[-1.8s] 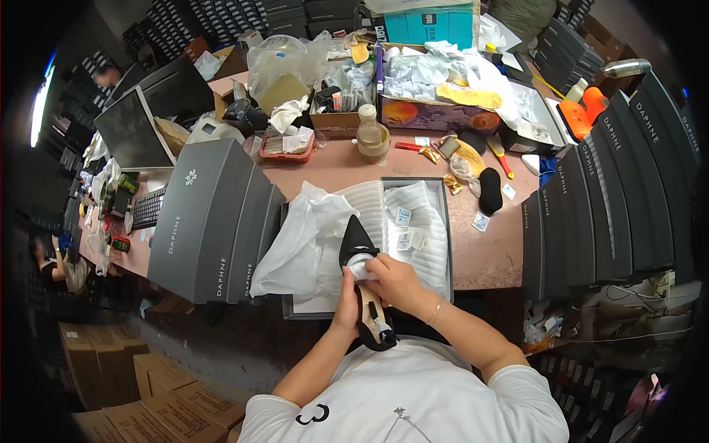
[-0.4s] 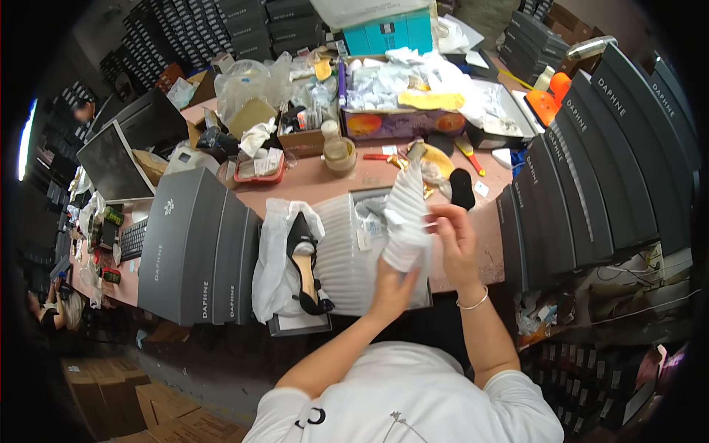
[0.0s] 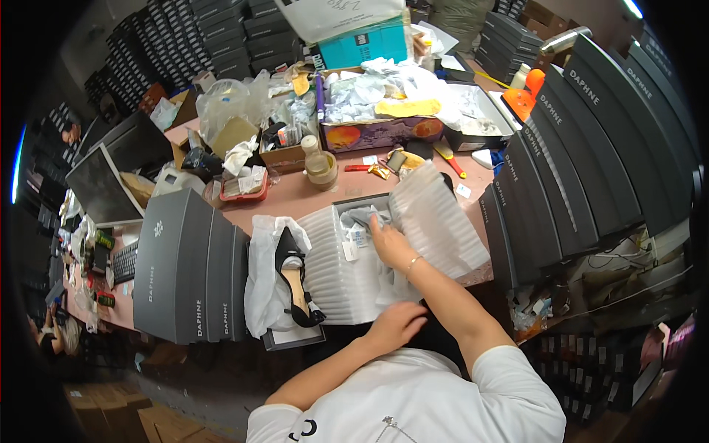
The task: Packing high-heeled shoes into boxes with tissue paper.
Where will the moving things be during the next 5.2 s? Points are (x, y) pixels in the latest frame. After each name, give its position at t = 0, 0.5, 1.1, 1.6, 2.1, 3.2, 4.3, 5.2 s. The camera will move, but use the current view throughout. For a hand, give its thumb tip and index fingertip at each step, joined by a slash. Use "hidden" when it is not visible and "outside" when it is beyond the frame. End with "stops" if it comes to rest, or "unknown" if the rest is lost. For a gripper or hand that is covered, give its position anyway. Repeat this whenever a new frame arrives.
black high-heeled shoe: (371, 227) (351, 256) (333, 261) (350, 269) (368, 227) (347, 294) (313, 285) (319, 315)
thin white shoe bag: (374, 238) (358, 267) (333, 259) (334, 247) (211, 269) (365, 274) stops
translucent shoe shaper insert: hidden hidden hidden hidden (374, 232) hidden hidden (383, 262)
left hand: (422, 323)/(425, 306) (347, 253)/(368, 248) (286, 255)/(295, 246) (264, 173)/(283, 173) (65, 227)/(75, 199) (312, 287)/(344, 282) (276, 277)/(314, 272) (269, 266)/(284, 260)
right hand: (379, 241)/(376, 216) (364, 225)/(365, 220) (374, 285)/(368, 274) (381, 283)/(363, 268) (406, 239)/(392, 246) (331, 304)/(331, 245) (367, 262)/(363, 249) (278, 312)/(289, 297)

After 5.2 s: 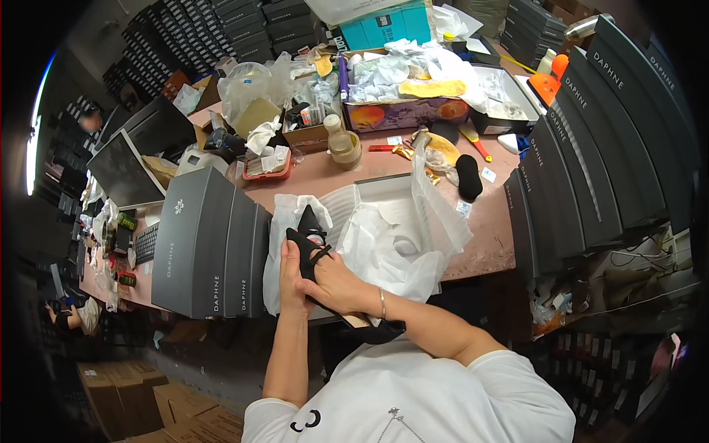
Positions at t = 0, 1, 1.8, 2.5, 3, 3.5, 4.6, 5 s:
black high-heeled shoe: (338, 293) (367, 322) (363, 280) (358, 283) (357, 300) (349, 276) (318, 271) (323, 275)
translucent shoe shaper insert: (405, 245) (405, 245) (405, 245) (405, 245) (405, 245) (363, 268) hidden hidden
white tissue stuffing wad: hidden hidden (385, 206) (353, 261) (347, 258) (341, 254) hidden hidden
left hand: (290, 242)/(305, 237) (334, 267)/(341, 258) (333, 268)/(363, 263) (346, 267)/(362, 272) (338, 279)/(355, 280) (324, 265)/(350, 262) (324, 247)/(349, 243) (325, 257)/(359, 248)
right hand: (296, 288)/(309, 274) (344, 325)/(352, 312) (392, 216)/(394, 215) (408, 237)/(409, 234) (344, 271)/(324, 236) (371, 284)/(365, 261) (377, 285)/(365, 257) (370, 296)/(358, 272)

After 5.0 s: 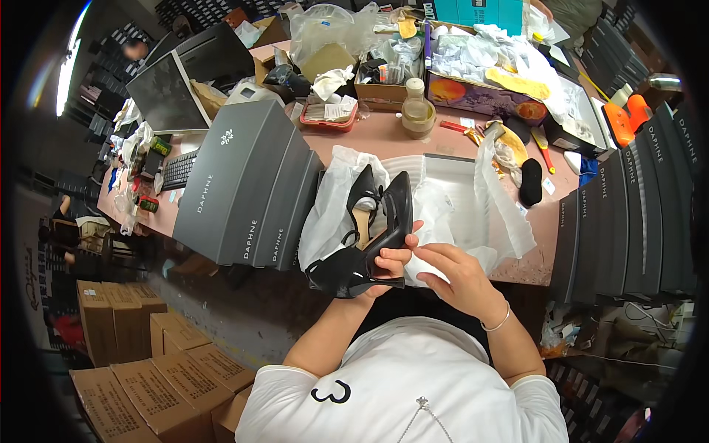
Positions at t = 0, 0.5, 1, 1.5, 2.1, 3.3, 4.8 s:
black high-heeled shoe: (362, 206) (362, 206) (350, 206) (393, 250) (387, 249) (380, 261) (354, 235)
black high-heeled shoe: (374, 244) (412, 236) (488, 212) (443, 245) (434, 254) (439, 266) (484, 203)
thin white shoe bag: (433, 221) (433, 221) (433, 221) (433, 221) (433, 221) (433, 221) (430, 237)
translucent shoe shaper insert: hidden (394, 203) hidden hidden hidden hidden (491, 181)
left hand: (381, 226)/(420, 225) (360, 234)/(362, 214) (345, 224)/(360, 214) (386, 247)/(409, 234) (381, 257)/(401, 243) (368, 231)/(396, 239) (410, 194)/(402, 188)
right hand: (422, 280)/(418, 252) (443, 268)/(436, 247) (495, 230)/(483, 216) (456, 175)/(433, 199) (454, 195)/(427, 215) (461, 199)/(446, 213) (476, 276)/(486, 239)

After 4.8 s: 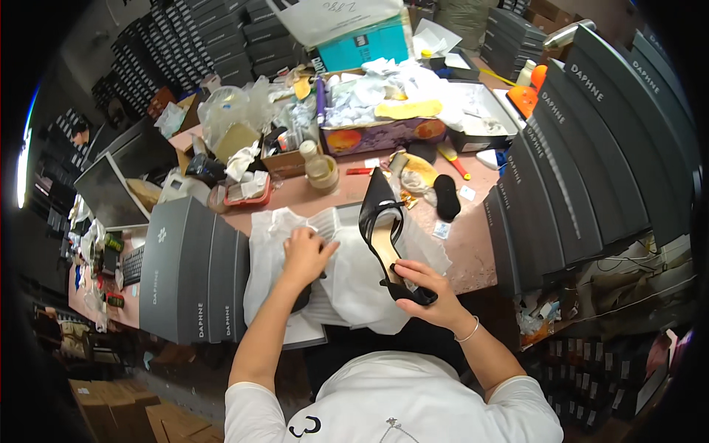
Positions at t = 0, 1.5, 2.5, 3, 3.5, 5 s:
black high-heeled shoe: (302, 295) (302, 295) (302, 295) (302, 295) (302, 295) (329, 283)
black high-heeled shoe: (388, 238) (377, 300) (336, 303) (334, 255) (224, 268) (345, 250)
thin white shoe bag: (360, 279) (294, 251) (292, 272) (338, 259) (240, 262) (345, 250)
left hand: (330, 247)/(322, 244) (287, 293)/(288, 292) (274, 293)/(270, 289) (384, 367)/(398, 357) (237, 297)/(228, 283) (308, 293)/(316, 283)
right hand: (401, 304)/(398, 269) (419, 280)/(382, 288) (365, 291)/(339, 283) (315, 296)/(307, 271) (353, 302)/(316, 300) (359, 322)/(339, 292)

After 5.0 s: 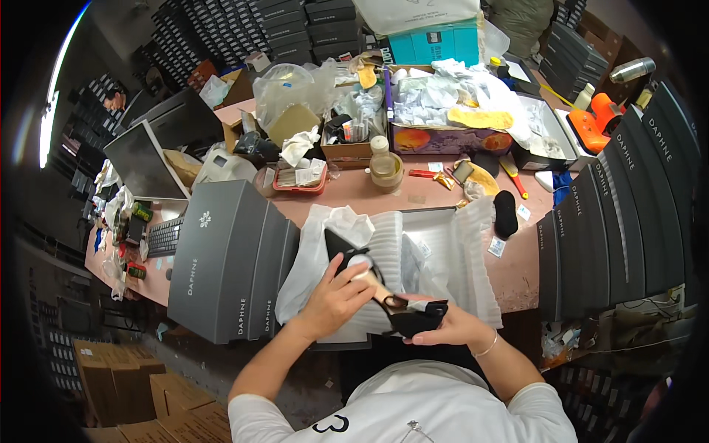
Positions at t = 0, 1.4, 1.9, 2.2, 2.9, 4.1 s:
black high-heeled shoe: (382, 290) (367, 300) (378, 283) (407, 299) (430, 270) (411, 272)
thin white shoe bag: (310, 255) (293, 269) (318, 276) (324, 296) (407, 261) (405, 275)
left hand: (363, 301)/(374, 292) (289, 321)/(291, 295) (309, 315)/(322, 280) (357, 347)/(393, 325) (449, 383)/(475, 382) (389, 236)/(382, 207)
right hand: (419, 339)/(399, 304) (436, 280)/(403, 290) (442, 274)/(414, 280) (442, 297)/(407, 288) (423, 294)/(408, 265) (417, 326)/(431, 272)

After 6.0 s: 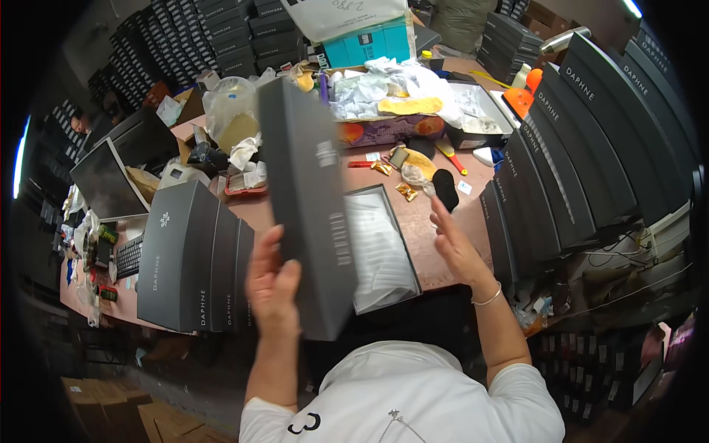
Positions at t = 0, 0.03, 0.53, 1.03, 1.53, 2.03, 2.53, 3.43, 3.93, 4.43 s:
gray shoebox base: (377, 250) (377, 250) (375, 253) (677, 178) hidden hidden hidden hidden hidden hidden
gray DAPHNE shoebox lid: (308, 205) (348, 207) (370, 246) (677, 113) hidden hidden hidden hidden hidden hidden
gray DAPHNE shoebox lid: (165, 255) (165, 255) (165, 255) (165, 255) (163, 259) (362, 259) (363, 245) (275, 266) stops
gray shoebox base: (202, 260) (202, 260) (202, 260) (202, 260) (199, 262) (366, 266) (369, 256) (362, 252) (351, 245) (351, 245)
ribbed white foam sheet: hidden hidden hidden hidden hidden hidden hidden (359, 250) (311, 275) (288, 253)
left hand: (298, 263)/(286, 233) (314, 252)/(297, 216) (341, 264)/(341, 260) (591, 12)/(593, 40) (146, 277)/(137, 283) (343, 285)/(337, 282) (327, 268)/(339, 267) (328, 277)/(324, 269) (339, 285)/(322, 268) (351, 307)/(308, 267)
right hand: (429, 238)/(426, 208) (441, 230)/(435, 200) (387, 232)/(387, 236) unknown

